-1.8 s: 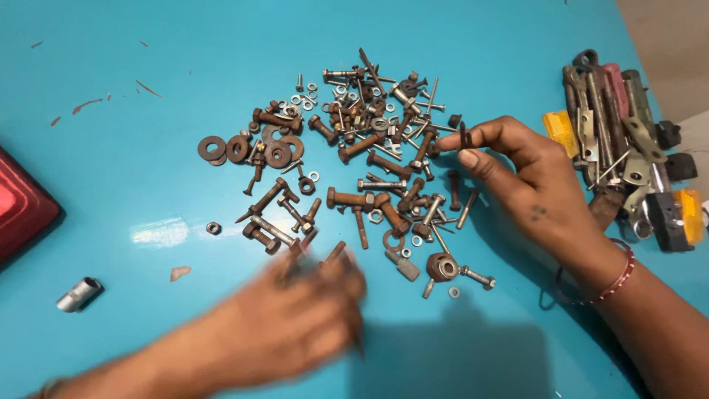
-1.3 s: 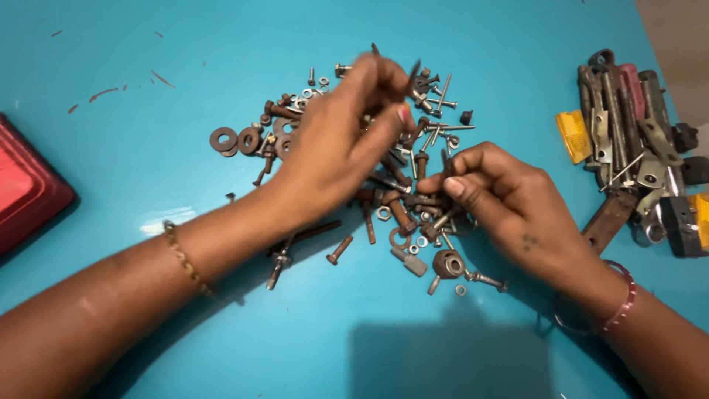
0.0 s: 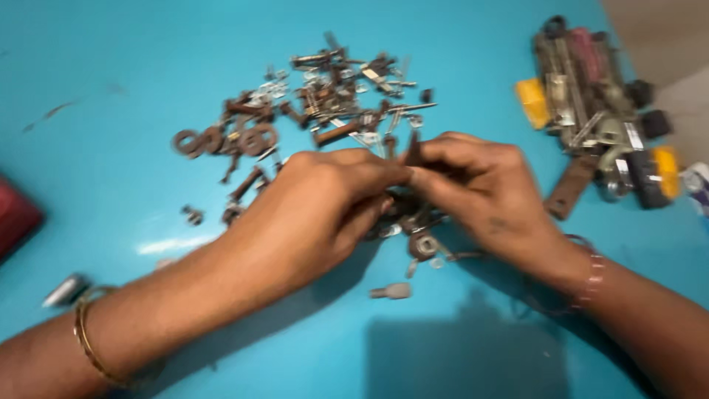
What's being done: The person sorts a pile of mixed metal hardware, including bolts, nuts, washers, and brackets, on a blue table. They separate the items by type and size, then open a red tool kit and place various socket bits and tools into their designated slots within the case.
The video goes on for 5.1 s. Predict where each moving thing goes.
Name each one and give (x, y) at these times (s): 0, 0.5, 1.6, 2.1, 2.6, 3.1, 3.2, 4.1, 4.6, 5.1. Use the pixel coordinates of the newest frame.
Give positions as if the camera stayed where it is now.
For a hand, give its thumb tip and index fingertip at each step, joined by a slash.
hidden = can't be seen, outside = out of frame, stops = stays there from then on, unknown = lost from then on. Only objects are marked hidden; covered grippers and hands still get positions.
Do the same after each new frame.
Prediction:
dark flat metal piece: (413, 150) (420, 188) (679, 30) (617, 70) (612, 71) hidden hidden hidden hidden hidden
thin pointed metal bit: (377, 218) (365, 285) (501, 77) hidden hidden hidden hidden hidden hidden hidden
left hand: (364, 208)/(398, 177) (339, 318)/(356, 309) (498, 99)/(503, 67) (572, 77)/(546, 72) (577, 75)/(555, 68) (479, 46)/(480, 15) (413, 59)/(419, 30) (332, 252)/(337, 118) (327, 185)/(325, 139) (325, 178)/(333, 136)
right hand: (416, 178)/(403, 160) (435, 211)/(430, 192) (673, 55)/(672, 49) (618, 90)/(621, 90) (613, 84)/(614, 82) (617, 71)/(622, 57) (587, 77)/(588, 57) (449, 147)/(432, 83) (435, 148)/(428, 136) (416, 155)/(406, 140)

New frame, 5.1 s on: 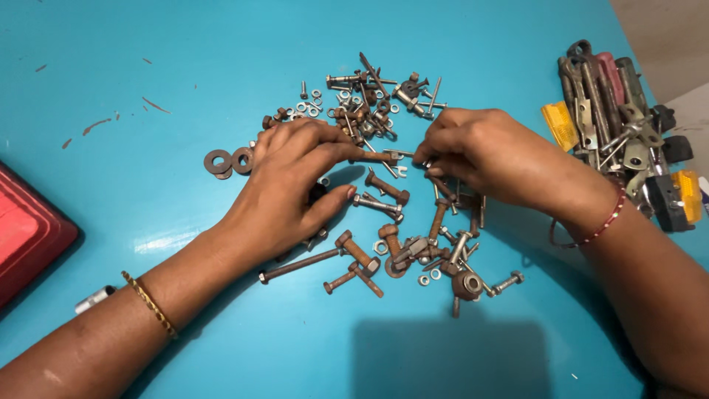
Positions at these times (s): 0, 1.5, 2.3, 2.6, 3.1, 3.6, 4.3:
small silver screw: (428, 164) (508, 127) hidden hidden hidden hidden hidden
left hand: (349, 192)/(356, 154) (358, 189)/(364, 157) (362, 189)/(369, 185) (366, 208)/(358, 196) (366, 224)/(376, 200) (358, 198)/(366, 167) (327, 153)/(327, 120)
right hand: (431, 171)/(422, 157) (532, 124)/(512, 115) (432, 154)/(419, 139) (569, 92)/(565, 72) (569, 80)/(572, 64) (450, 142)/(440, 121) (432, 107)/(417, 67)

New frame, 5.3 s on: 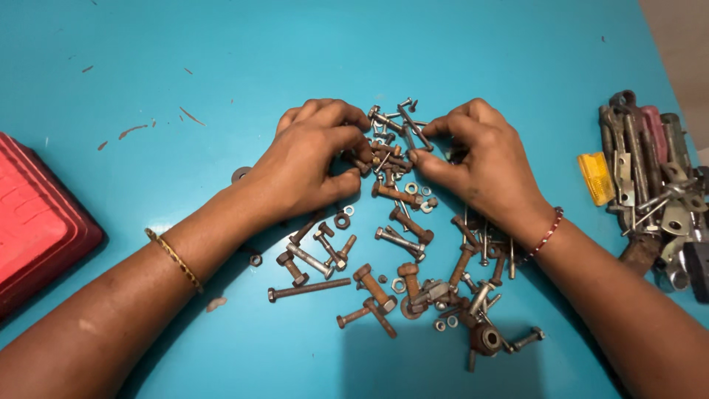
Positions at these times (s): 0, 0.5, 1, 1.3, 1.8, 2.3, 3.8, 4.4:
long dark nail: (415, 129) (462, 92) hidden hidden hidden hidden hidden hidden
left hand: (351, 181)/(359, 162) (361, 198)/(357, 169) (366, 200)/(371, 181) (357, 204)/(386, 157) (350, 201)/(380, 170) (352, 202)/(380, 169) (403, 245)/(440, 209) (300, 184)/(310, 149)
right hand: (421, 157)/(430, 136) (459, 121)/(456, 126) (536, 148)/(534, 136) (513, 150)/(519, 144) (506, 190)/(505, 174) (467, 211)/(451, 196) outside/(708, 175) (436, 191)/(417, 161)

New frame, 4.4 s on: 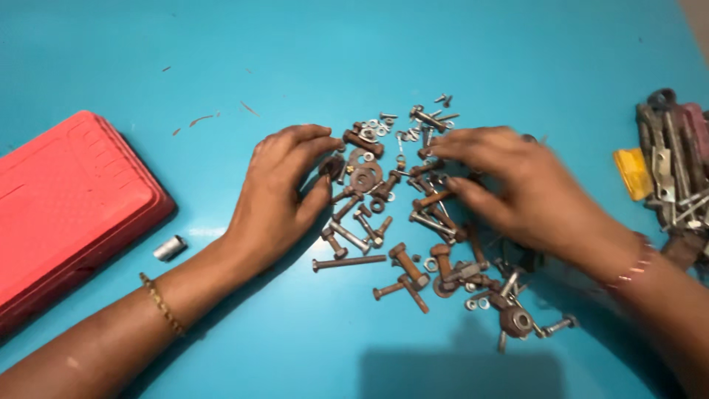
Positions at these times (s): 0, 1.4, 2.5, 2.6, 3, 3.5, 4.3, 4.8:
left hand: (323, 180)/(334, 146) (351, 207)/(364, 179) (343, 175)/(349, 124) (345, 174)/(349, 123) (291, 110)/(307, 83) (299, 109)/(316, 84) (329, 134)/(343, 120) (360, 192)/(377, 169)
right hand: (459, 191)/(440, 160) (474, 166)/(424, 122) (433, 172)/(406, 152) (429, 173)/(408, 154) (428, 155)/(432, 146) (437, 146)/(441, 138) (450, 156)/(444, 143) (419, 162)/(418, 151)

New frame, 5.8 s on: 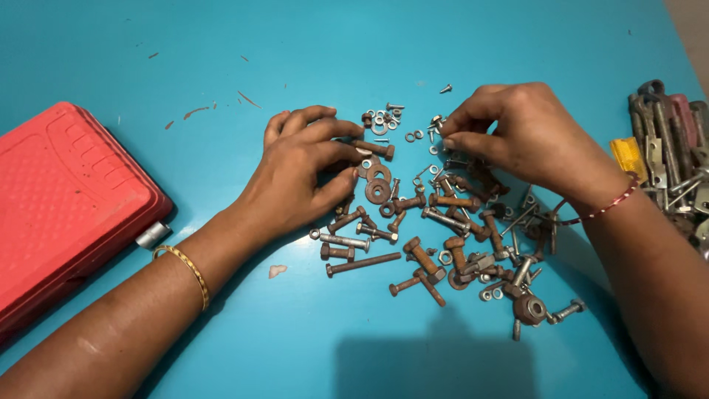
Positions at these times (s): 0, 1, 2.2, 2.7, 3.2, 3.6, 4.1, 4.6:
left hand: (351, 178)/(361, 157) (337, 164)/(341, 142) (433, 222)/(431, 210) (419, 184)/(440, 170) (425, 263)/(446, 240) (355, 172)/(368, 142) (309, 198)/(306, 153) (342, 185)/(345, 150)
right hand: (449, 144)/(447, 131) (410, 172)/(414, 162) (527, 187)/(515, 172) (620, 169)/(620, 153) (517, 307)/(495, 245) (537, 287)/(534, 215) (493, 291)/(497, 278) (524, 217)/(529, 207)

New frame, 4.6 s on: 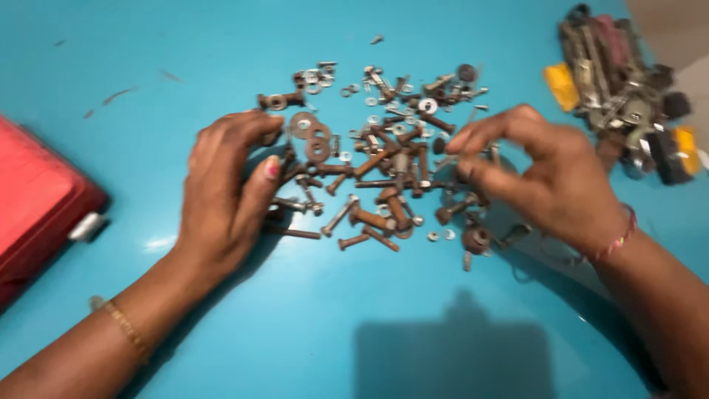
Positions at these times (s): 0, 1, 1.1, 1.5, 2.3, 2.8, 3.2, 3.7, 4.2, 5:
red plastic tool kit case: (42, 205) (42, 205) (42, 205) (42, 205) outside (28, 186) (210, 62) (225, 40) (213, 53) (215, 49)
pile of mixed bolts, nuts and washers: (377, 161) (377, 161) (369, 180) (353, 186) (399, 208) stops
left hand: (274, 163)/(271, 123) (241, 109)/(204, 51) (259, 89)/(225, 30) (325, 75)/(338, 46) outside (106, 286)/outside (245, 151)/(197, 17) (212, 118)/(179, 1) (226, 139)/outside unknown
right hand: (468, 171)/(472, 159) (496, 97)/(499, 50) (484, 83)/(474, 40) (378, 67)/(343, 58) (220, 200)/(195, 155) (240, 152)/(224, 138) (337, 97)/(342, 83) (290, 82)/(248, 19) (307, 88)/(276, 66) (323, 38)/(338, 31)

